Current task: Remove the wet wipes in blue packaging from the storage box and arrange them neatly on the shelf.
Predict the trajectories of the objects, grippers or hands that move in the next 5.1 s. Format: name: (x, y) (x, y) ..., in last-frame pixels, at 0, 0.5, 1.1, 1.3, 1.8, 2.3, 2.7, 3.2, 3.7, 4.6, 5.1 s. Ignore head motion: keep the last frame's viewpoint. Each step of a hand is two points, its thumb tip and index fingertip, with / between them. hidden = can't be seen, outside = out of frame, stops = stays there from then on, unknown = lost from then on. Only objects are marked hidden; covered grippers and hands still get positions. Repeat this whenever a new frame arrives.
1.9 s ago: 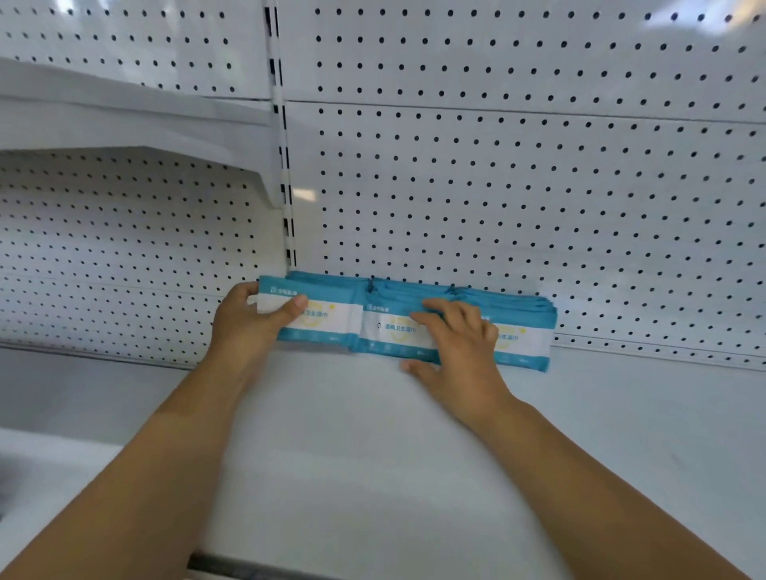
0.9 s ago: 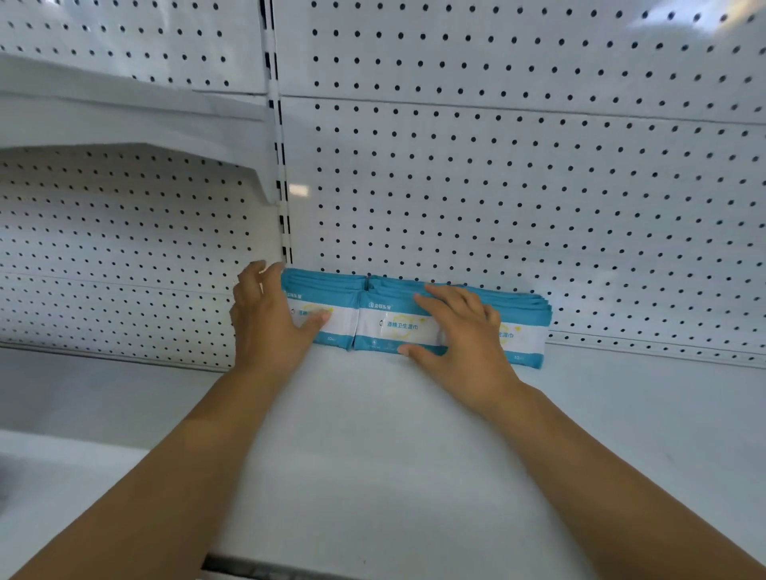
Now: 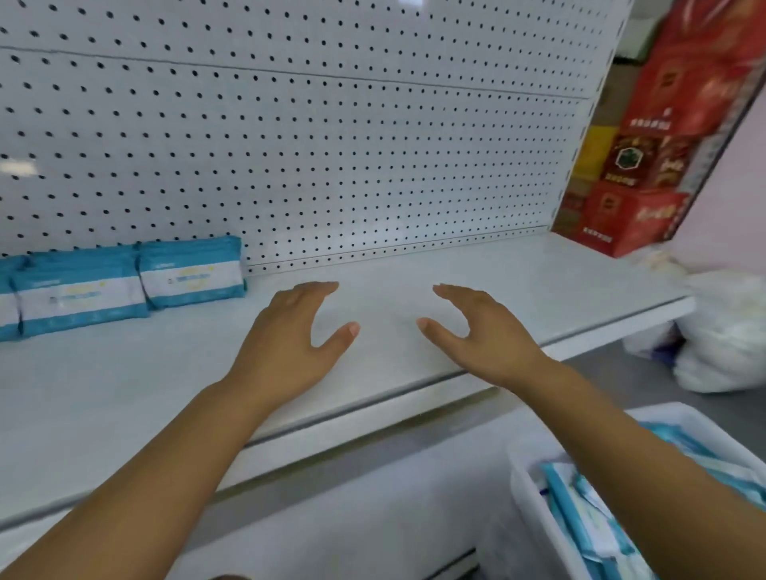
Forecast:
blue and white wet wipes pack: hidden hidden hidden hidden (735, 517) (692, 526) (684, 518) (726, 503) (572, 366) (184, 256) (165, 235)
blue and white wet wipes pack: hidden hidden hidden hidden hidden hidden hidden (698, 562) (510, 344) (161, 262) (76, 268)
left hand: (355, 319)/(338, 274) (628, 364)/(604, 322) (613, 498)/(577, 465) (601, 494)/(567, 478) (591, 483)/(556, 467) (593, 480)/(559, 471) (592, 480)/(559, 475) (609, 464)/(576, 457) (536, 351)/(517, 355) (200, 262)/(178, 255) (98, 252)/(64, 254)
right hand: (422, 317)/(433, 282) (689, 392)/(689, 366) outside outside (713, 497)/(723, 503) (666, 506)/(724, 509) (656, 494)/(690, 506) (696, 481)/(714, 479) (557, 341)/(540, 341) (235, 273)/(241, 273) (219, 243)/(225, 236)

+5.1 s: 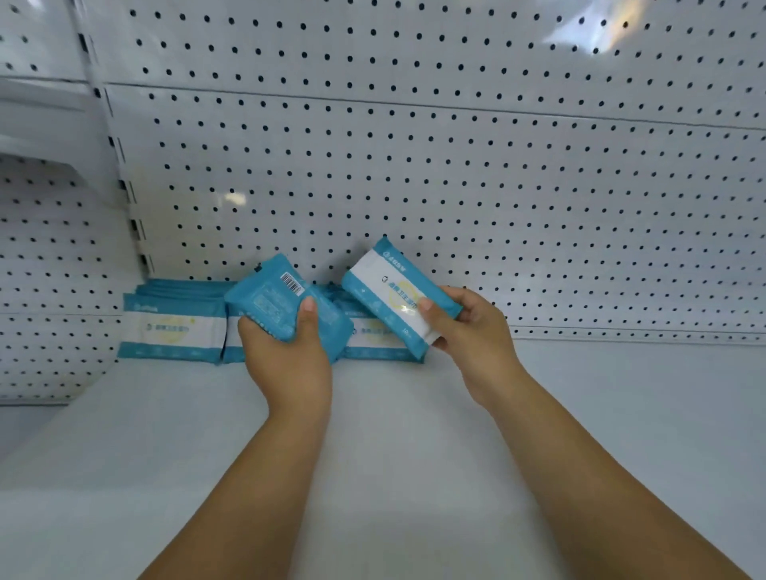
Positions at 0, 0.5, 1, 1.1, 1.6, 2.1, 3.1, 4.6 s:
blue and white wet wipes pack: (400, 297) (388, 337) stops
blue and white wet wipes pack: (287, 309) (261, 314) (310, 311) (332, 306) (365, 283) (368, 324) (328, 318) (282, 339)
left hand: (309, 294)/(281, 292) (279, 300)/(247, 305) (314, 292)/(304, 287) (325, 287)/(328, 283) (348, 274)/(365, 281) (335, 280)/(369, 289) (316, 311)/(310, 302) (326, 339)/(311, 293)
right hand: (421, 300)/(427, 292) (404, 332)/(409, 317) (418, 295)/(424, 285) (408, 297)/(406, 301) (390, 319)/(390, 308) (386, 325)/(390, 324) (406, 331)/(424, 342) (416, 347)/(449, 302)

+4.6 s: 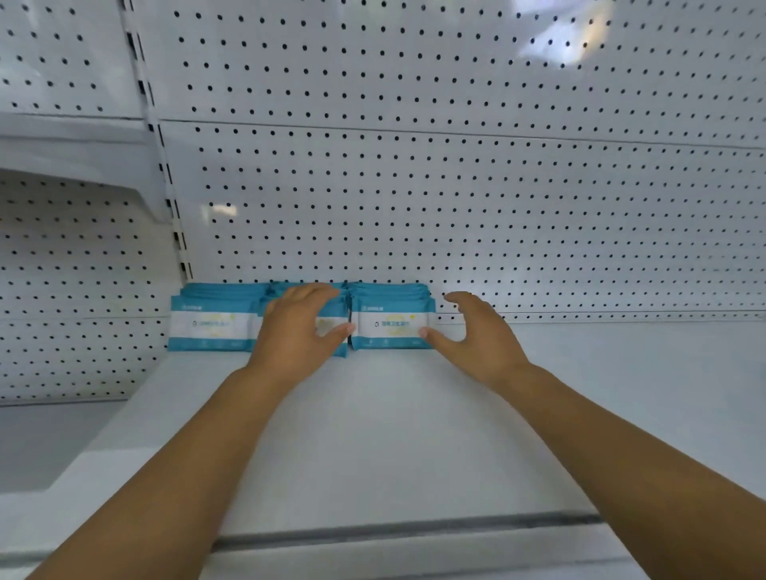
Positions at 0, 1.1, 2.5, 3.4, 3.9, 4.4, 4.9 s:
left hand: (350, 326)/(335, 289) outside outside outside outside outside outside
right hand: (423, 329)/(447, 293) outside outside outside outside outside outside

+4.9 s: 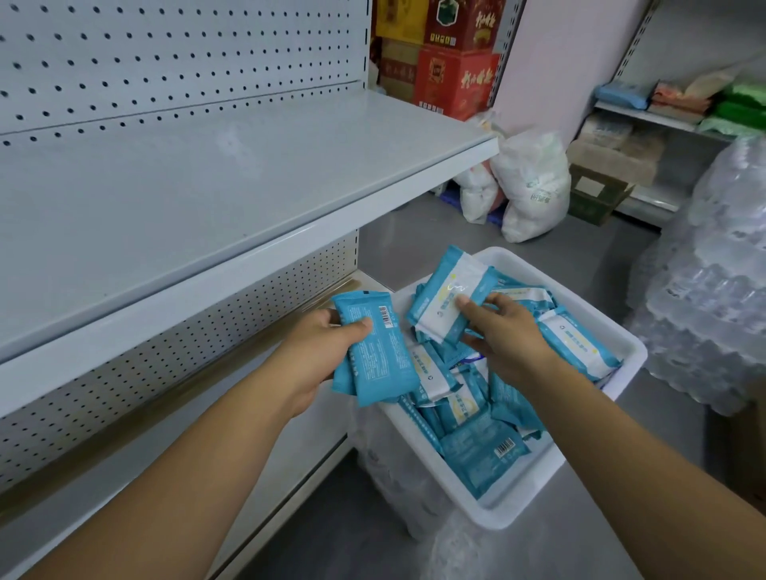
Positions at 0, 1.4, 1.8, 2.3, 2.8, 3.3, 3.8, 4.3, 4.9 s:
blue and white wet wipes pack: (376, 346) outside hidden hidden hidden hidden outside outside outside
blue and white wet wipes pack: (343, 375) hidden hidden hidden hidden hidden hidden outside outside
blue and white wet wipes pack: (452, 295) outside outside hidden hidden hidden hidden hidden hidden
left hand: (370, 321)/(373, 317) outside unknown
right hand: (459, 299)/(459, 299) outside outside unknown

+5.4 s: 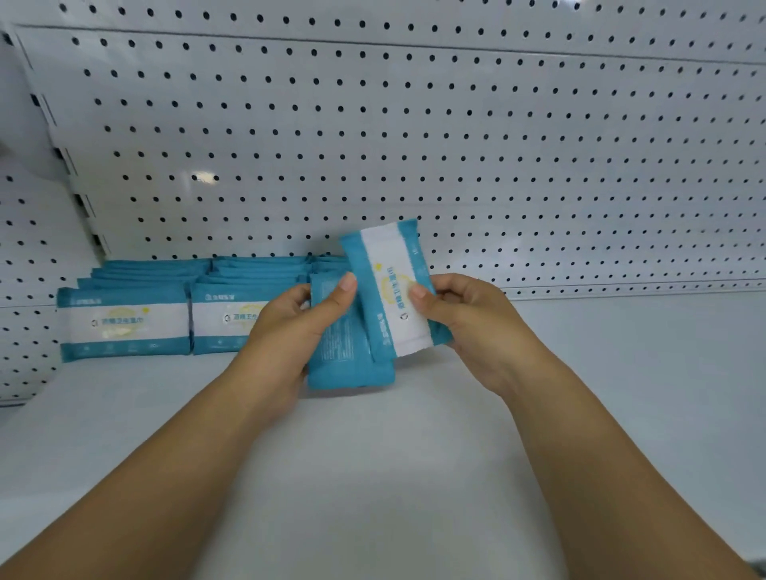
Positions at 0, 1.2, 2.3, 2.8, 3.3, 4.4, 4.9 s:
blue and white wet wipes pack: (396, 289) (386, 314) hidden hidden hidden (361, 316) (361, 316)
blue and white wet wipes pack: (347, 337) (251, 298) (334, 299) (331, 276) (341, 299) (259, 329) (260, 323)
left hand: (356, 281)/(356, 286) (240, 255)/(218, 265) (321, 266)/(320, 256) (333, 257)/(366, 281) (310, 251)/(345, 254) (263, 306)/(256, 293) (253, 315)/(246, 288)
right hand: (410, 292)/(407, 290) (404, 315)/(424, 309) (371, 298)/(369, 302) (368, 298)/(364, 292) (370, 301)/(375, 300) (381, 305)/(386, 302) (384, 325)/(429, 281)

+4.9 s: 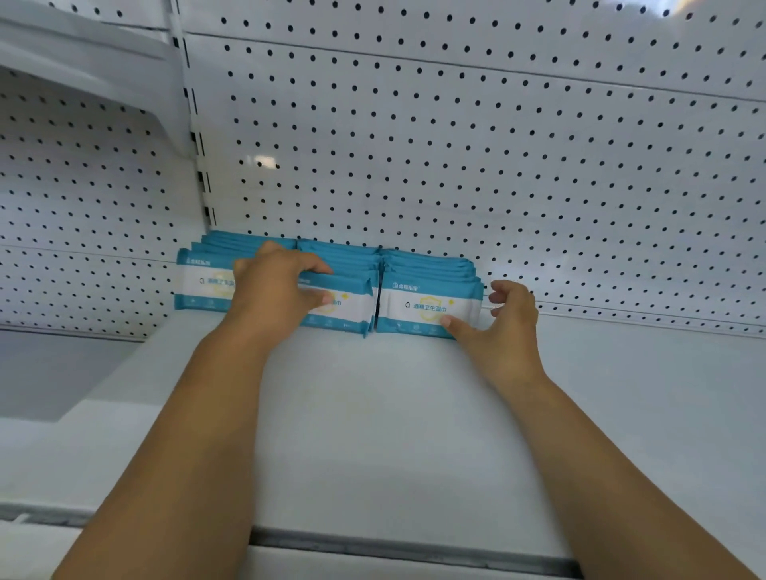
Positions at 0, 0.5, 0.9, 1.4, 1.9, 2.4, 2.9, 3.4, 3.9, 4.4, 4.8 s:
blue and white wet wipes pack: (429, 307) (430, 304) (446, 312) (446, 312) (446, 312) (446, 312) (446, 312) (446, 312) (446, 312) (446, 312) hidden
blue and white wet wipes pack: hidden hidden hidden outside outside outside outside outside outside (741, 420) (495, 309)
blue and white wet wipes pack: hidden hidden hidden hidden hidden hidden hidden outside outside (679, 480) (480, 374)
left hand: (331, 292)/(329, 269) (343, 295)/(328, 255) (451, 319)/(431, 294) outside outside outside outside outside outside (672, 396)/(655, 366) (463, 294)/(450, 276)
right hand: (442, 319)/(488, 286) (448, 313)/(478, 301) (554, 349)/(571, 314) outside outside outside outside outside outside outside/(763, 433) (521, 339)/(516, 324)

